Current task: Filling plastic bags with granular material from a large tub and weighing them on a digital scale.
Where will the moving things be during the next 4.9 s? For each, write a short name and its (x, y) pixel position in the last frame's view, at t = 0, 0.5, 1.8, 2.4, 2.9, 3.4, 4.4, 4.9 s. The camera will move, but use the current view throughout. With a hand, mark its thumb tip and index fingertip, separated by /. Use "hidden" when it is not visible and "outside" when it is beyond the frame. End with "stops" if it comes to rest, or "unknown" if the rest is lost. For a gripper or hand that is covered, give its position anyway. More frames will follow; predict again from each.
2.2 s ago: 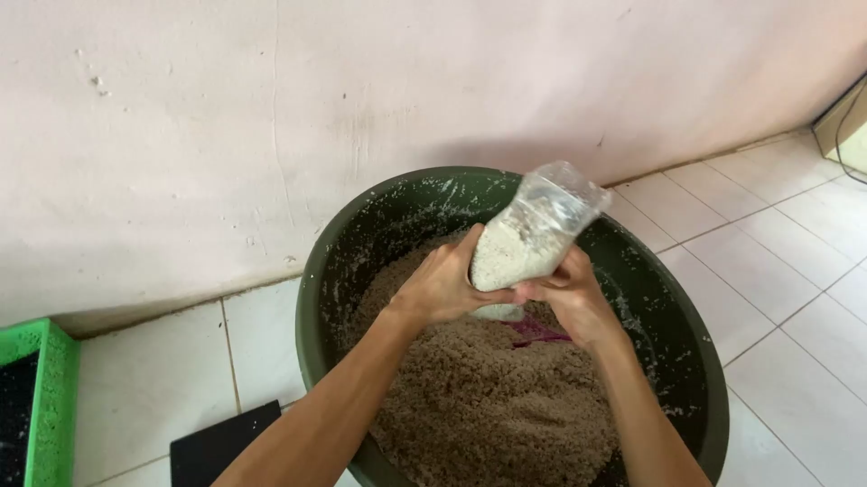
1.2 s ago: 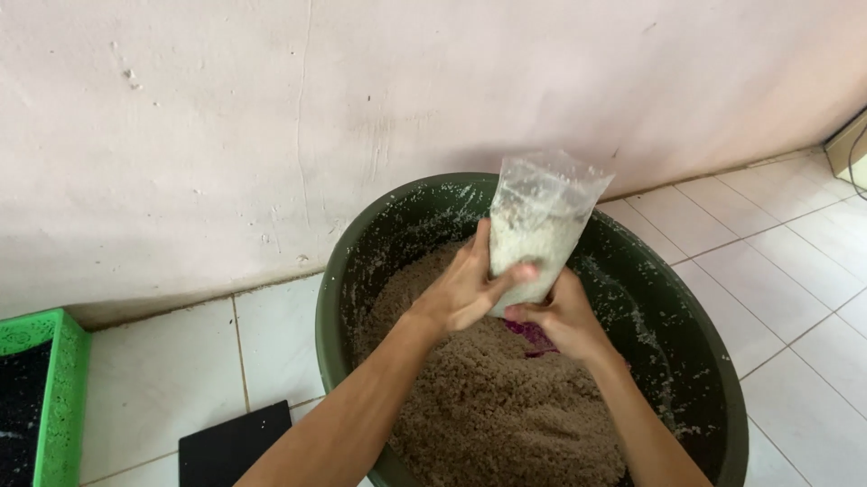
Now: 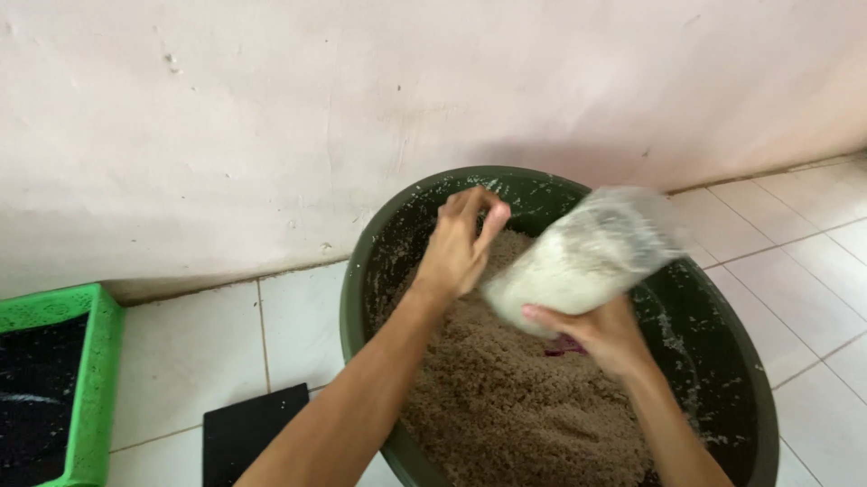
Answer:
clear plastic bag of white granules: (580, 262) (526, 299) (635, 241) (651, 243) (683, 244) (662, 242) (668, 241) (654, 243)
left hand: (503, 212)/(499, 212) (473, 235)/(485, 223) (530, 261)/(543, 259) (517, 272)/(531, 215) (571, 332)/(580, 326) (524, 269)/(541, 206) (523, 317)/(541, 268) (534, 285)/(562, 254)
right hand: (522, 324)/(560, 247) (512, 344)/(524, 282) (575, 239)/(617, 233) (592, 236)/(652, 233) (625, 241)/(677, 240) (631, 232)/(659, 226) (627, 233)/(674, 241) (640, 240)/(665, 239)

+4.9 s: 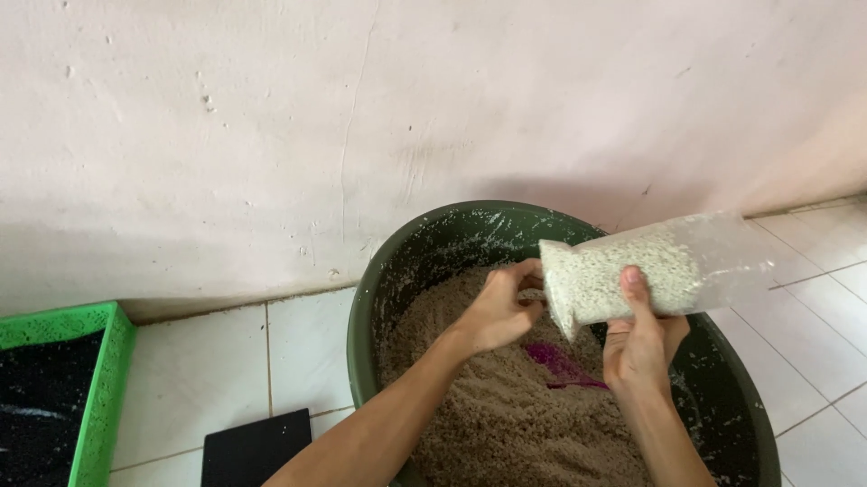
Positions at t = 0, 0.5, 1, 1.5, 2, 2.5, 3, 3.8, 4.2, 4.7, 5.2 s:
clear plastic bag of white granules: (642, 273) (676, 277) (672, 278) (658, 270) (569, 277) (286, 399) (258, 454) (254, 466) (258, 454) (248, 463) (250, 463)
left hand: (530, 309)/(556, 281) (561, 326)/(552, 349) (550, 359)/(579, 313) (537, 328)/(524, 316) (473, 385)/(478, 321) outside/(238, 397) outside/(232, 459) outside/(213, 480) outside/(243, 460) outside/(229, 468) outside/(223, 468)
right hand: (629, 270)/(653, 270) (660, 271)/(655, 265) (641, 261)/(672, 279) (609, 267)/(658, 268) (533, 315)/(566, 272) outside/(275, 415) outside/(260, 446) outside/(300, 445) outside/(331, 438) outside/(325, 446) (336, 485)/(330, 447)

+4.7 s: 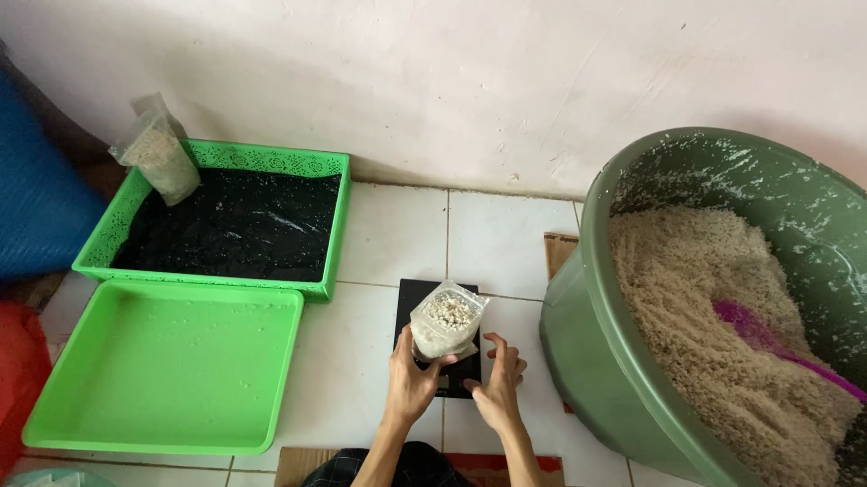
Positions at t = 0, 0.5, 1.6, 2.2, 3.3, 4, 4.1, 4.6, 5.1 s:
left hand: (457, 358)/(430, 322) (453, 358)/(426, 320) (451, 359)/(426, 320) (451, 359)/(426, 319) (456, 366)/(432, 323) (454, 366)/(429, 320) (454, 367)/(430, 320) (465, 379)/(425, 317) (364, 319)/(363, 314)
right hand: (471, 387)/(483, 337) (483, 372)/(483, 340) (484, 370)/(480, 342) (473, 367)/(482, 329) (466, 368)/(467, 344) (454, 366)/(465, 343) (461, 371)/(468, 335) (485, 372)/(478, 332) (473, 366)/(475, 362)

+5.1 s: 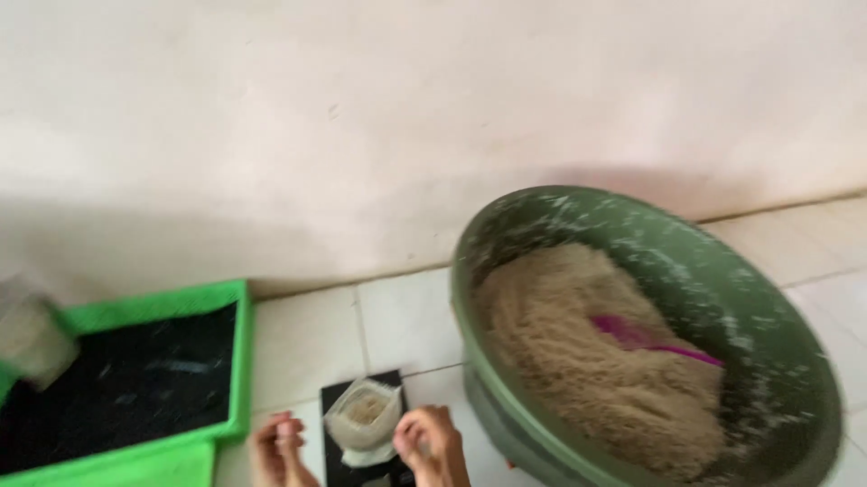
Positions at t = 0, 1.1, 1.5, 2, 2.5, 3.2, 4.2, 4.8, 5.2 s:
left hand: (284, 428)/(284, 423) (610, 249)/(600, 237) (734, 255)/(732, 209) (591, 304)/(601, 276) (595, 348)/(598, 337) (325, 432)/(322, 418) (329, 423)/(330, 420) (342, 455)/(338, 439) (339, 456)/(329, 427)
right hand: (394, 440)/(399, 435) (770, 241)/(698, 194) (773, 231)/(697, 195) (621, 289)/(604, 220) (582, 312)/(568, 249) (398, 406)/(400, 385) (396, 399)/(397, 397) (418, 446)/(415, 418) (418, 438)/(412, 429)

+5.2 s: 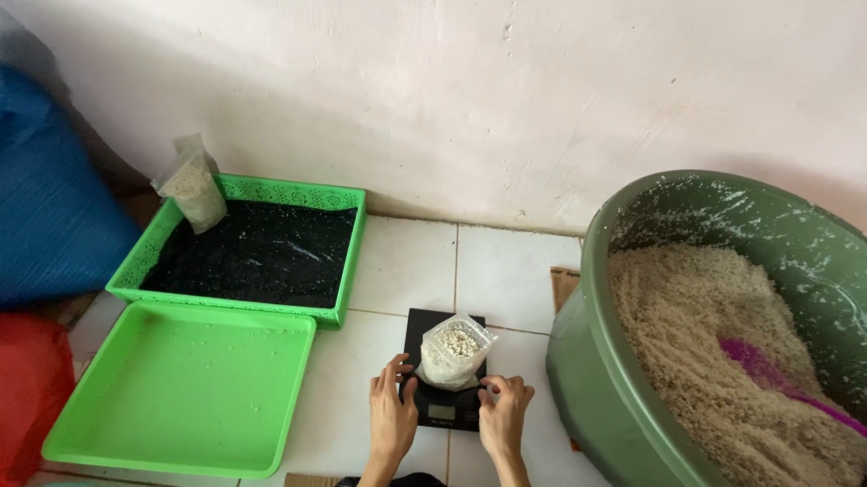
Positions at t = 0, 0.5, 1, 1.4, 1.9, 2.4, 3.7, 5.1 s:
left hand: (412, 386)/(409, 357) (413, 391)/(412, 360) (417, 389)/(413, 362) (424, 359)/(419, 343) (406, 355)/(412, 347) (427, 349)/(423, 341) (431, 351)/(435, 324) (432, 351)/(442, 343)
right hand: (484, 395)/(480, 386) (478, 390)/(477, 389) (475, 387)/(477, 389) (476, 392)/(476, 387) (477, 392)/(475, 387) (477, 394)/(476, 388) (474, 393)/(472, 390) (470, 363)/(480, 347)

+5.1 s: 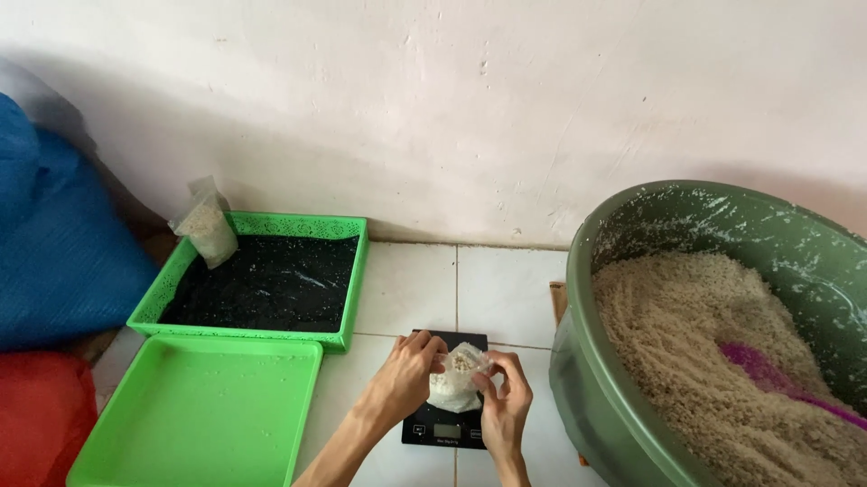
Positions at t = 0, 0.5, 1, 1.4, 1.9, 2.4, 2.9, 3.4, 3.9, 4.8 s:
clear plastic bag of white granules: (457, 377) (454, 385) (456, 389) (456, 391) (456, 393) (458, 395) (453, 392) (452, 394) (459, 395) (468, 399)
left hand: (433, 364)/(442, 357) (432, 364)/(438, 361) (425, 369)/(433, 372) (442, 383)/(451, 366) (444, 374)/(445, 372) (442, 375)/(444, 377) (432, 372)/(431, 371) (427, 374)/(431, 377) (435, 374)/(438, 377) (455, 379)/(462, 375)
right hand: (469, 374)/(478, 358) (480, 375)/(482, 374) (458, 389)/(465, 371) (460, 381)/(463, 376) (465, 380)/(468, 380) (465, 384)/(466, 381) (469, 374)/(476, 376) (469, 378)/(473, 379) (477, 381)/(486, 376) (478, 381)/(482, 377)

